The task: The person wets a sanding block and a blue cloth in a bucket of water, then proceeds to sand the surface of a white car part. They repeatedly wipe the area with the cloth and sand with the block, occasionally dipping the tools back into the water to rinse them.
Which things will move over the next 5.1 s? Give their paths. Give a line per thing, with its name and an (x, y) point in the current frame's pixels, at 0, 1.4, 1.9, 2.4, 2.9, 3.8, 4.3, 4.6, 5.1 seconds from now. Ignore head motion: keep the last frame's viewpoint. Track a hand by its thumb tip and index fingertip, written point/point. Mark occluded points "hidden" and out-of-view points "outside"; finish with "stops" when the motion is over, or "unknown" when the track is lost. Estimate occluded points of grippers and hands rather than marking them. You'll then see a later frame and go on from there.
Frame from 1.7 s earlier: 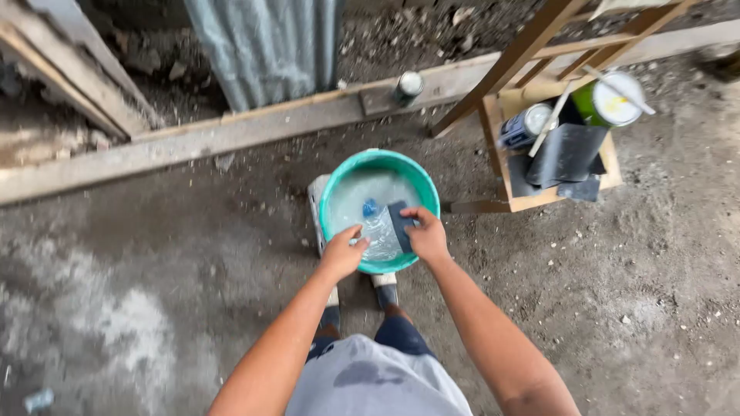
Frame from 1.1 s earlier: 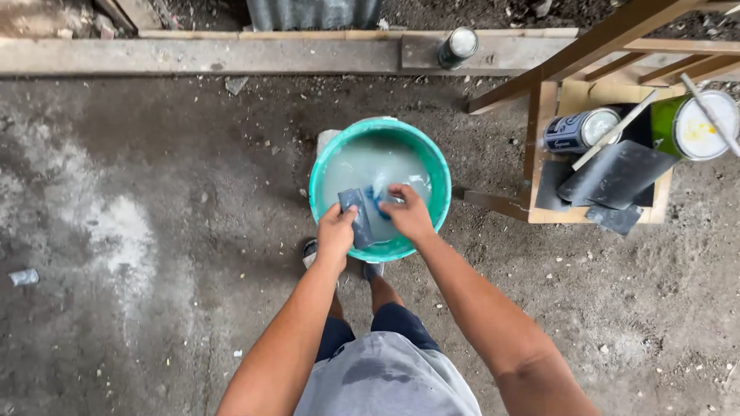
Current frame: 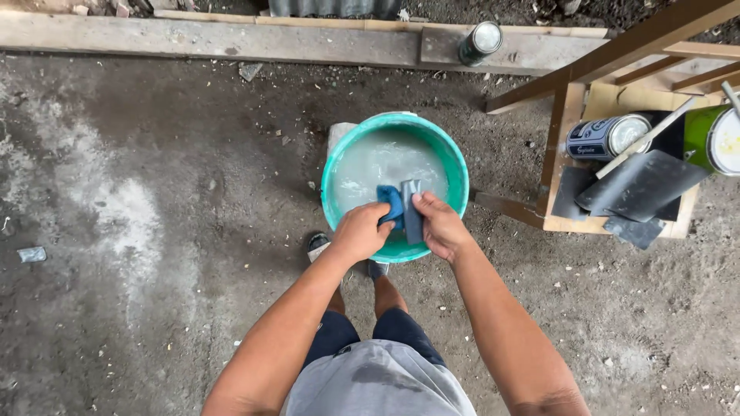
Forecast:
dark gray sanding block: (412, 211) (396, 218) (367, 229) (386, 217) (397, 207) (397, 202) outside hidden hidden
blue cloth: (391, 205) (364, 207) (357, 199) (351, 190) (352, 202) (336, 266) hidden hidden hidden
left hand: (392, 226)/(386, 217) (370, 186)/(361, 188) (352, 191)/(364, 193) (374, 179)/(373, 190) (368, 199)/(359, 199) (377, 211)/(363, 213) unknown
right hand: (417, 195)/(408, 193) (399, 203)/(391, 203) (370, 215)/(365, 217) (389, 201)/(382, 198) (394, 208)/(400, 202) (391, 220)/(388, 205) outside unknown

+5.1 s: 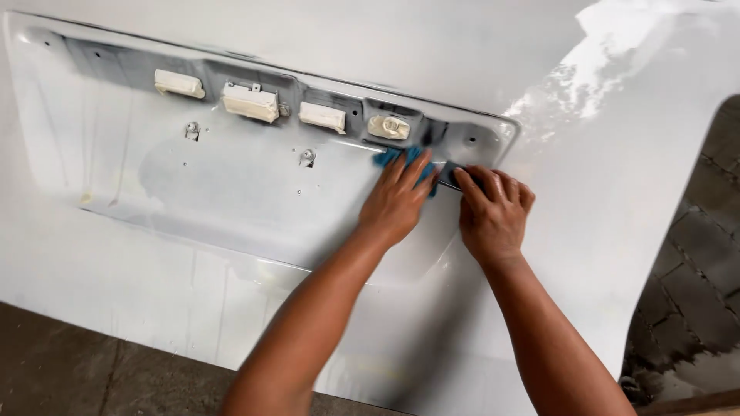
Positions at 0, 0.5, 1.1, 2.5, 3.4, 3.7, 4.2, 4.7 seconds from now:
dark gray sanding block: (460, 178) (465, 176) (394, 172) (373, 159) (384, 162) (325, 194) (303, 180) (319, 185)
blue cloth: (408, 165) (296, 171) (269, 151) (251, 172) (254, 167) (258, 170) stops
left hand: (415, 193)/(438, 170) (312, 194)/(331, 164) (289, 167)/(294, 142) (268, 195)/(276, 168) (269, 190)/(280, 161) (273, 187)/(273, 165) (273, 184)/(277, 158) (269, 183)/(271, 159)
right hand: (470, 192)/(458, 171) (473, 194)/(465, 170) (395, 192)/(395, 165) (378, 178)/(371, 151) (391, 180)/(387, 158) (336, 209)/(331, 187) (303, 203)/(299, 179) (324, 199)/(317, 183)

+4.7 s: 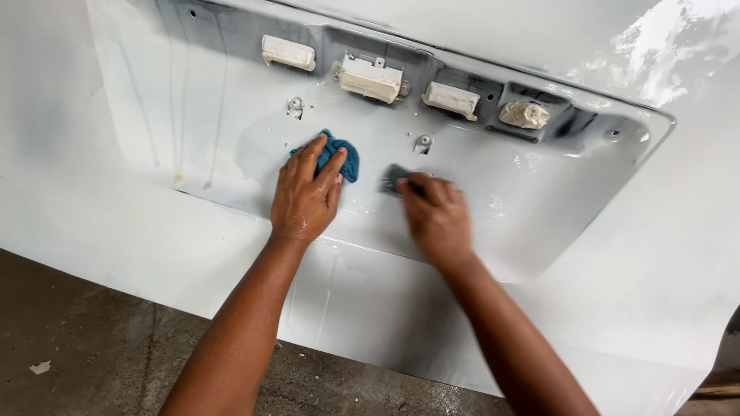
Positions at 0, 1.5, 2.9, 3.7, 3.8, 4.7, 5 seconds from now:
dark gray sanding block: (402, 183) (453, 193) (356, 226) (454, 247) (465, 240) (401, 206) (457, 178)
blue cloth: (331, 158) (320, 160) (308, 165) (320, 175) (322, 176) (315, 176) (314, 178)
left hand: (338, 177)/(343, 149) (326, 180)/(326, 152) (312, 183)/(314, 157) (326, 191)/(326, 164) (327, 191)/(326, 164) (321, 190)/(316, 164) (319, 191)/(315, 165)
right hand: (407, 200)/(400, 181) (449, 214)/(440, 195) (331, 275)/(345, 222) (421, 298)/(440, 242) (428, 293)/(452, 238) (367, 265)/(389, 201) (403, 225)/(454, 173)

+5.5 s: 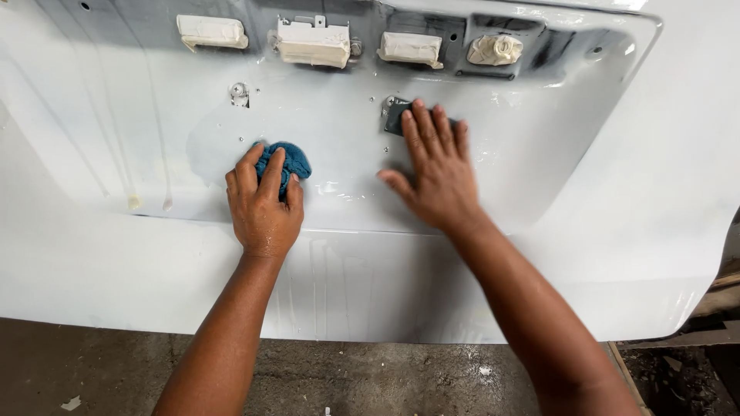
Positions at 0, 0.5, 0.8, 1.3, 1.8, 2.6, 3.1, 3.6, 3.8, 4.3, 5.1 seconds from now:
dark gray sanding block: (419, 121) (468, 99) (469, 92) (494, 132) (301, 127) (326, 112) (329, 86) (320, 108) (336, 83) (312, 141) (318, 170)
blue cloth: (282, 165) (279, 166) (283, 166) (280, 159) (253, 154) (261, 158) (263, 153) (261, 157) (261, 157) (251, 156) (246, 159)
left hand: (291, 179)/(281, 153) (288, 178)/(279, 152) (290, 180)/(283, 152) (295, 184)/(290, 154) (263, 166)/(253, 139) (274, 171)/(265, 143) (273, 170)/(268, 139) (269, 172)/(267, 143) (269, 174)/(265, 144) (261, 171)/(248, 145) (254, 166)/(236, 145)
right hand: (382, 175)/(419, 109) (410, 149)/(443, 92) (406, 145)/(446, 84) (427, 177)/(459, 127) (270, 175)/(281, 118) (284, 172)/(299, 111) (288, 156)/(298, 98) (289, 163)/(308, 99) (293, 159)/(306, 100) (286, 196)/(296, 130) (293, 221)/(312, 151)

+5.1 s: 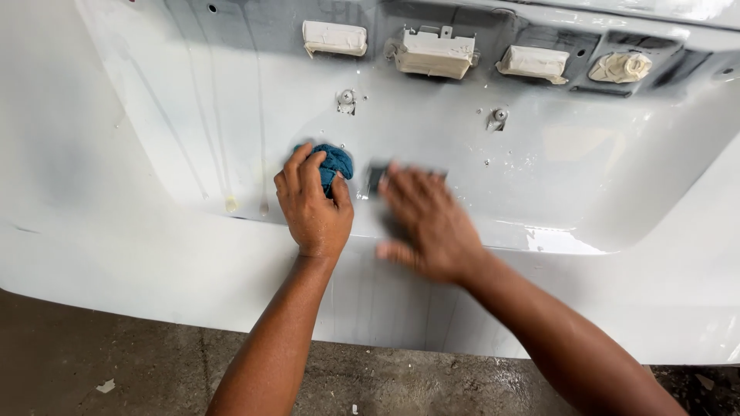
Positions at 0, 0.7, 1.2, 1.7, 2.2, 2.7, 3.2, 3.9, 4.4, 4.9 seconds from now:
dark gray sanding block: (405, 181) (413, 120) (346, 192) (387, 210) (385, 215) (424, 214) (587, 227) (579, 229) (366, 211) (483, 216)
blue cloth: (327, 166) (324, 165) (314, 160) (311, 156) (323, 159) (324, 160) (323, 164) (327, 167) (319, 170) (327, 171)
left hand: (334, 174)/(319, 152) (332, 177)/(321, 155) (323, 170)/(307, 150) (315, 165)/(297, 147) (328, 167)/(313, 148) (330, 169)/(317, 151) (328, 175)/(317, 156) (332, 176)/(321, 158) (323, 172)/(313, 157) (332, 180)/(323, 161)
right hand: (379, 234)/(396, 160) (429, 149)/(411, 133) (379, 191)/(356, 177) (417, 228)/(390, 212) (362, 264)/(361, 215) (381, 269)/(397, 213) (538, 263)/(561, 223) (530, 265)/(549, 225) (326, 274)/(338, 214) (428, 263)/(459, 210)

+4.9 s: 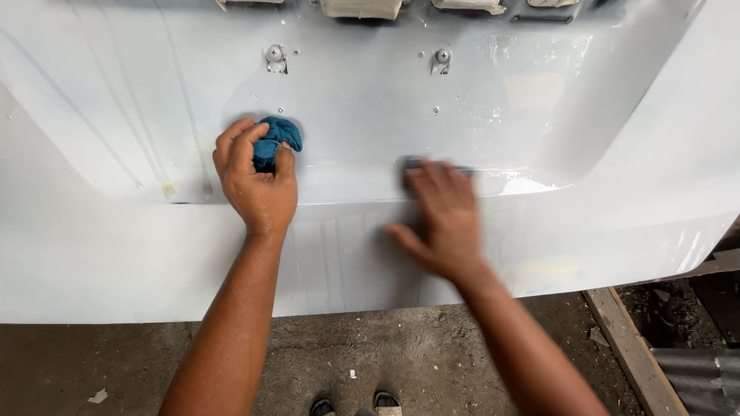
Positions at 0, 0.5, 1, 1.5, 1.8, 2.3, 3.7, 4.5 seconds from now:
dark gray sanding block: (437, 174) (477, 189) (562, 120) (376, 172) (296, 99) (258, 34) (272, 37) (247, 50)
blue cloth: (275, 141) (331, 189) (528, 156) (242, 159) (204, 118) (181, 110) (183, 121) (176, 121)
left hand: (282, 150)/(269, 130) (340, 194)/(330, 175) (533, 194)/(537, 170) (249, 176)/(238, 147) (209, 137)/(197, 104) (194, 129)/(173, 97) (198, 139)/(180, 107) (192, 140)/(174, 107)
right hand: (388, 226)/(414, 170) (467, 209)/(464, 185) (581, 131)/(574, 122) (349, 233)/(361, 166) (292, 193)/(274, 117) (230, 131)/(237, 51) (294, 56)/(276, 37) (290, 58)/(263, 43)

